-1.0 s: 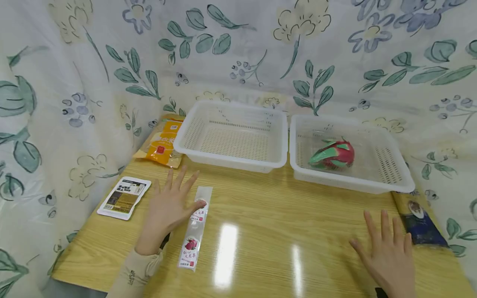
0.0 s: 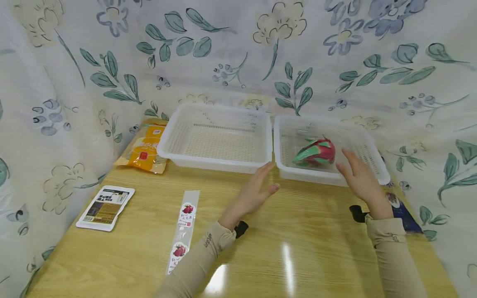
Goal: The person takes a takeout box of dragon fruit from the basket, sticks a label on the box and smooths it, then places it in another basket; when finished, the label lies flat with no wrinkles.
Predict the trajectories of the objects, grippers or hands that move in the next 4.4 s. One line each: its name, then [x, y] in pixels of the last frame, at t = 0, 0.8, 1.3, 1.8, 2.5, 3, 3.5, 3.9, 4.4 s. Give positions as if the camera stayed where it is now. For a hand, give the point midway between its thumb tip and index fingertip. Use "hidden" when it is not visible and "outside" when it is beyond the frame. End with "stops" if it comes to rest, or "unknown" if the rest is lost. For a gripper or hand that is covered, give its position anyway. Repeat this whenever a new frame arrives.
clear plastic takeout box with dragon fruit: [317, 152] [317, 152] [317, 152] [318, 151] [317, 149] [317, 147] [323, 145] [327, 146] [336, 147]
left hand: [272, 173] [293, 165] [292, 166] [292, 167] [292, 166] [292, 166] [291, 162] stops
right hand: [336, 155] [334, 133] [332, 136] [334, 142] [334, 140] [337, 140] [348, 141] [358, 144] [369, 146]

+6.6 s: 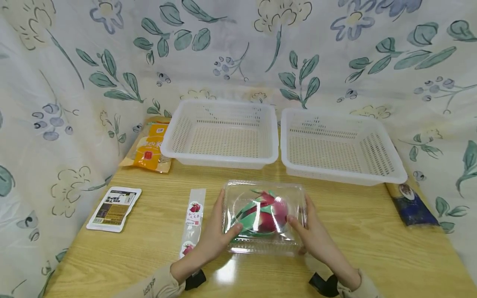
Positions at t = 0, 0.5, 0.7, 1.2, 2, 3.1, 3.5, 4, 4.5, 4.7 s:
long label backing strip: [192, 231] [192, 231] [192, 231] [192, 231] [192, 231] [189, 229] [188, 226] [210, 227] [218, 232] [220, 233]
dragon fruit label sticker: [194, 214] [194, 214] [194, 214] [194, 214] [194, 214] [194, 211] [192, 207] [214, 205] [225, 211] [226, 212]
left hand: [228, 206] [228, 208] [226, 208] [201, 204] [182, 219] [182, 226] [182, 215] [204, 215] [217, 220] [219, 221]
right hand: [293, 205] [293, 209] [292, 208] [293, 209] [294, 216] [296, 214] [284, 194] [221, 195] [224, 194] [225, 197]

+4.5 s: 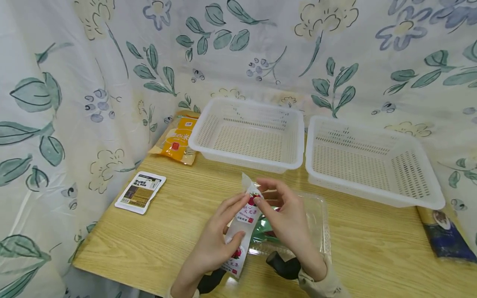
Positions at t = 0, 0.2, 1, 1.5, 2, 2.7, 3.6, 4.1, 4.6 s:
long label backing strip: [241, 228] [244, 229] [239, 233] [220, 215] [213, 219] stops
dragon fruit label sticker: [249, 208] [250, 209] [242, 217] [224, 214] [243, 226] [262, 219] [289, 219] stops
left hand: [242, 216] [244, 217] [236, 206] [212, 194] [205, 195] [207, 194] [277, 216] [276, 220] [277, 220]
right hand: [251, 191] [252, 194] [241, 207] [229, 226] [247, 220] [264, 213] [285, 206] [281, 208] [279, 208]

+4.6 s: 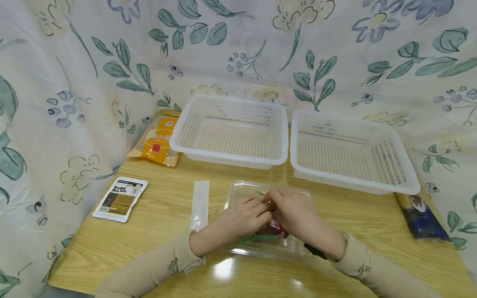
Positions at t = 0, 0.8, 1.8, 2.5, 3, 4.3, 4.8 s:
clear plastic takeout box with dragon fruit: [269, 218] [269, 218] [269, 218] [269, 219] [262, 203] [241, 145] [241, 133]
dragon fruit label sticker: [274, 219] [269, 214] [270, 214] [271, 216] [262, 199] [243, 134] [244, 118]
left hand: [264, 219] [262, 238] [240, 211] [237, 211] [225, 194] [193, 137] [185, 136]
right hand: [265, 206] [263, 231] [297, 212] [304, 217] [298, 201] [280, 139] [278, 125]

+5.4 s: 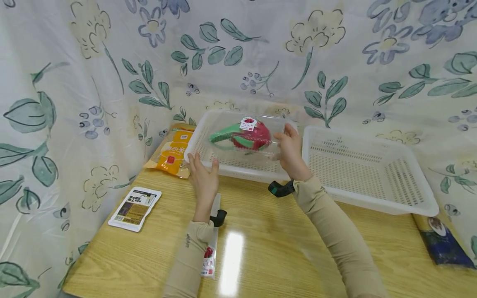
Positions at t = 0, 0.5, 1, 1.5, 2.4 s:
clear plastic takeout box with dragon fruit: [248, 136] [240, 137] [240, 138] [240, 141] [240, 148]
dragon fruit label sticker: [248, 124] [240, 124] [240, 126] [242, 131] [241, 140]
right hand: [278, 129] [264, 127] [262, 130] [264, 135] [264, 142]

